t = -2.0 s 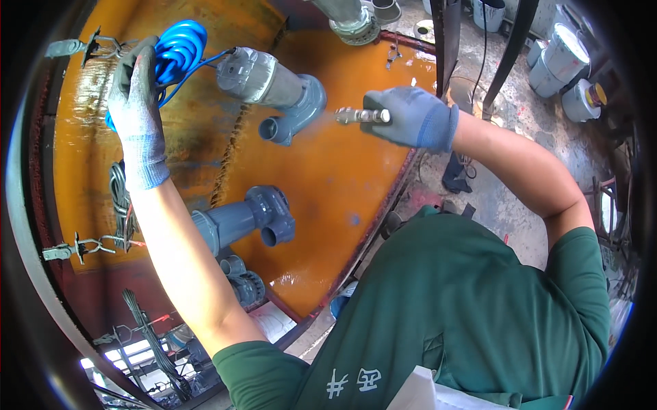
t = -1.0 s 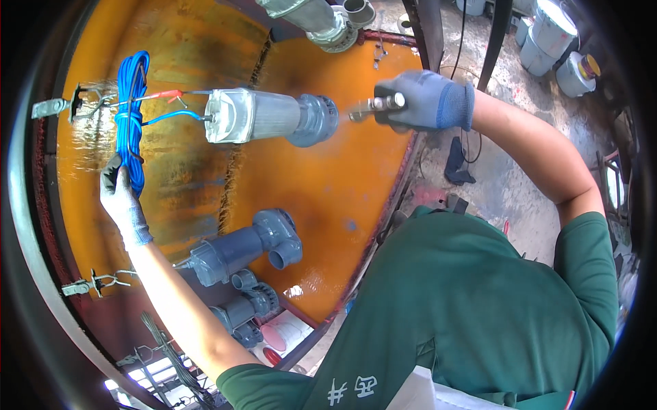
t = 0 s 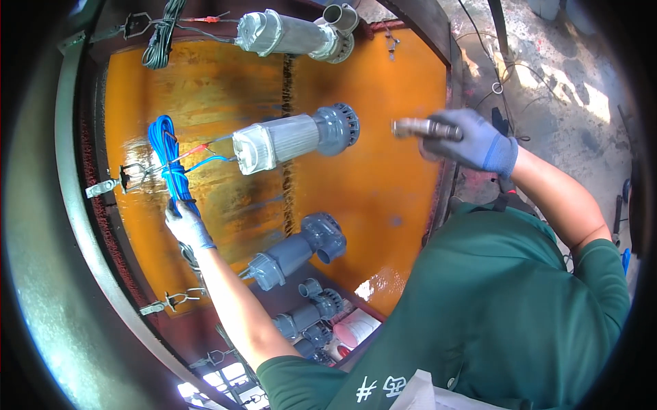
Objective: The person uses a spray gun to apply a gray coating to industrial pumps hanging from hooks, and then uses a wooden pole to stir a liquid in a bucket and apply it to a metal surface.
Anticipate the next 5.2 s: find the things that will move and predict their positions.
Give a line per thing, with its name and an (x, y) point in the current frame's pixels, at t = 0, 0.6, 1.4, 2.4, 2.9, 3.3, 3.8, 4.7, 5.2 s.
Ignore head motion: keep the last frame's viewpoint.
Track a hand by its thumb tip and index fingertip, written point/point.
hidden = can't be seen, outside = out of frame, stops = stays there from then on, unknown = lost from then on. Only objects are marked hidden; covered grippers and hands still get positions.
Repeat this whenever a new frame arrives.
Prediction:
metal spray gun: (423, 129) (405, 147) (423, 181) (425, 160) (428, 154) (419, 130) (381, 166) (416, 153) (403, 130)
coiled blue cable: (171, 164) (171, 164) (171, 166) (168, 160) (166, 156) (166, 152) (167, 148) (169, 137) (165, 132)
gray pump with blue lead: (294, 137) (293, 139) (294, 137) (292, 142) (295, 151) (296, 157) (292, 152) (298, 156) (293, 156)
left hand: (178, 201)/(170, 200) (178, 201)/(172, 201) (177, 203)/(174, 202) (173, 203)/(167, 199) (168, 201)/(167, 194) (164, 198)/(163, 200) (154, 194)/(142, 197) (148, 106)/(147, 102) (144, 120)/(141, 113)
right hand: (429, 145)/(435, 140) (412, 166)/(411, 152) (435, 192)/(438, 176) (431, 172)/(435, 165) (435, 167)/(441, 161) (422, 149)/(429, 147) (391, 181)/(396, 167) (421, 164)/(427, 161) (402, 142)/(408, 143)

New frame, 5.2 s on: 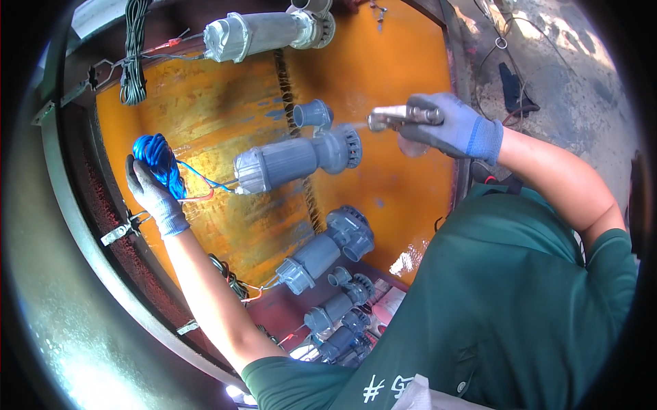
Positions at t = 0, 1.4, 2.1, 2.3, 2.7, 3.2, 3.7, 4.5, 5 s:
metal spray gun: (404, 118) (384, 160) (381, 98) (387, 143) (391, 107) (402, 113) (411, 83) (402, 125) (423, 135)
coiled blue cable: (160, 166) (168, 191) (172, 193) (174, 197) (172, 196) (174, 198) (173, 192) (174, 198) (175, 207)
gray pump with blue lead: (296, 159) (290, 161) (292, 154) (292, 154) (291, 151) (290, 151) (292, 144) stops
left hand: (135, 163)/(131, 154) (152, 214)/(140, 201) (166, 239)/(153, 225) (173, 249)/(160, 235) (180, 259)/(171, 246) (183, 264)/(176, 253) (186, 256)/(183, 251) (190, 254)/(183, 250) (191, 253)/(185, 250)
right hand: (405, 134)/(413, 131) (392, 181)/(388, 162) (383, 124)/(385, 117) (390, 162)/(394, 152) (392, 126)/(401, 116) (400, 126)/(404, 120) (411, 98)/(410, 99) (408, 142)/(404, 134) (428, 149)/(429, 143)

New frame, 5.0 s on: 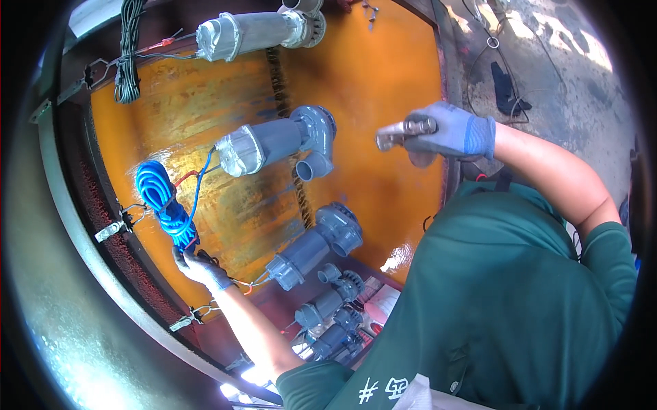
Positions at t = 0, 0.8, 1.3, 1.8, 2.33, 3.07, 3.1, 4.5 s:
metal spray gun: (406, 132) (411, 92) (405, 121) (392, 121) (418, 119) (430, 120) (428, 121) (204, 136)
coiled blue cable: (167, 205) (171, 217) (173, 220) (174, 221) (176, 225) (180, 221) (181, 221) (179, 183)
left hand: (183, 251)/(177, 247) (153, 231)/(148, 212) (161, 235)/(154, 217) (164, 236)/(156, 219) (165, 239)/(165, 219) (173, 246)/(169, 230) (173, 243)/(169, 227) (270, 251)/(265, 241)
right hand: (410, 146)/(412, 141) (407, 102)/(411, 102) (410, 141)/(410, 135) (397, 140)/(404, 131) (422, 130)/(428, 122) (436, 129)/(438, 118) (437, 131)/(440, 119) (208, 146)/(189, 113)

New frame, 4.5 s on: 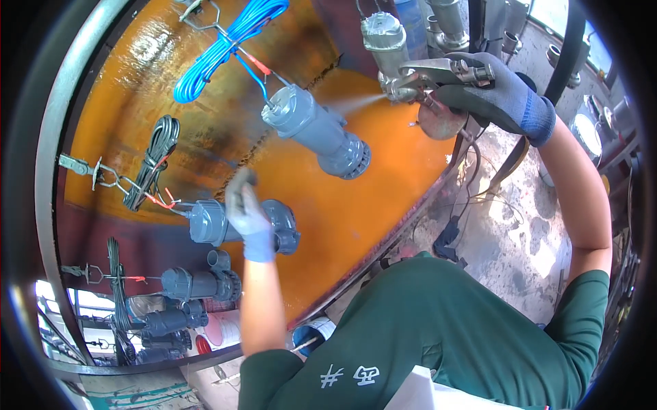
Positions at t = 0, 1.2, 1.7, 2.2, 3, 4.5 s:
metal spray gun: (436, 82) (416, 67) (403, 40) (408, 45) (442, 98) (394, 59)
coiled blue cable: (228, 46) (228, 46) (228, 46) (228, 46) (228, 46) (213, 72)
gray pump with blue lead: (316, 130) (316, 130) (316, 130) (316, 130) (316, 130) (320, 114)
left hand: (246, 186)/(247, 174) (338, 311)/(339, 311) (338, 322)/(342, 324) (339, 318)/(340, 320) (280, 6)/outside (199, 97)/(199, 88)
right hand: (448, 92)/(439, 65) (421, 76)/(410, 59) (415, 52)/(402, 34) (419, 54)/(411, 42) (444, 110)/(436, 97) (404, 69)/(402, 72)

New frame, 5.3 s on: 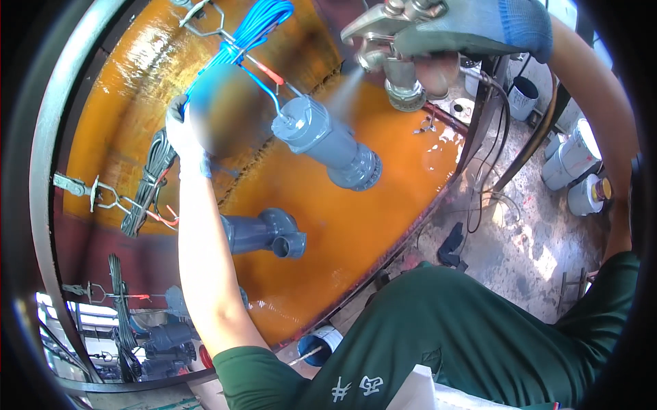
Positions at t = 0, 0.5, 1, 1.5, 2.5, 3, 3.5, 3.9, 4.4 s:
metal spray gun: (395, 31) (405, 80) (422, 94) (406, 74) (445, 71) (456, 126) (447, 210) (448, 130) (403, 133)
coiled blue cable: (236, 49) (227, 57) (206, 81) (230, 88) (235, 92) (230, 122) stops
left hand: (188, 104)/(182, 99) (191, 111)/(184, 102) (200, 131)/(193, 116) (178, 112)/(157, 93) (206, 102)/(204, 76) (308, 252)/(316, 244) (347, 336)/(350, 338) (355, 344)/(358, 346) (365, 347)/(367, 349)
right hand: (390, 63)/(367, 40) (416, 96)/(411, 75) (433, 115)/(422, 78) (412, 121)/(410, 77) (459, 95)/(446, 71) (459, 140)/(455, 130) (453, 221)/(452, 208) (450, 150)/(438, 131) (405, 142)/(407, 126)

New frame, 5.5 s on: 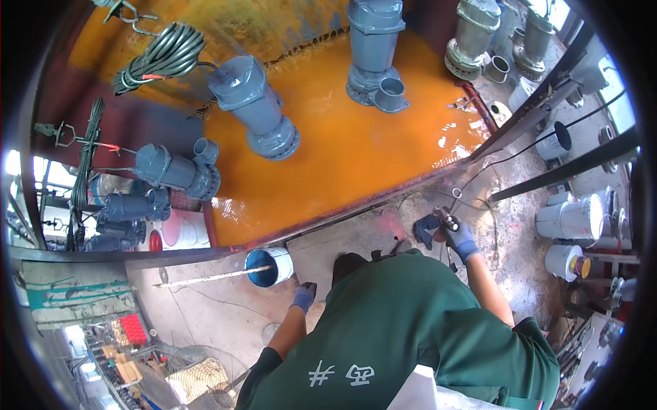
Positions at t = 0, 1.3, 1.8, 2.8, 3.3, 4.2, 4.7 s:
metal spray gun: (445, 219) (349, 70) (457, 215) (560, 92) hidden hidden hidden
left hand: (314, 283)/(313, 284) (295, 287)/(298, 289) (287, 279)/(287, 275) (329, 230)/(319, 221) (326, 310)/(312, 308) (250, 304)/(241, 304) (214, 290)/(213, 292)
right hand: (442, 227)/(444, 223) (350, 80)/(361, 74) (450, 221)/(452, 220) (572, 103)/(565, 100) (515, 129)/(510, 126) (246, 252)/(233, 241) (104, 310)/(83, 308)

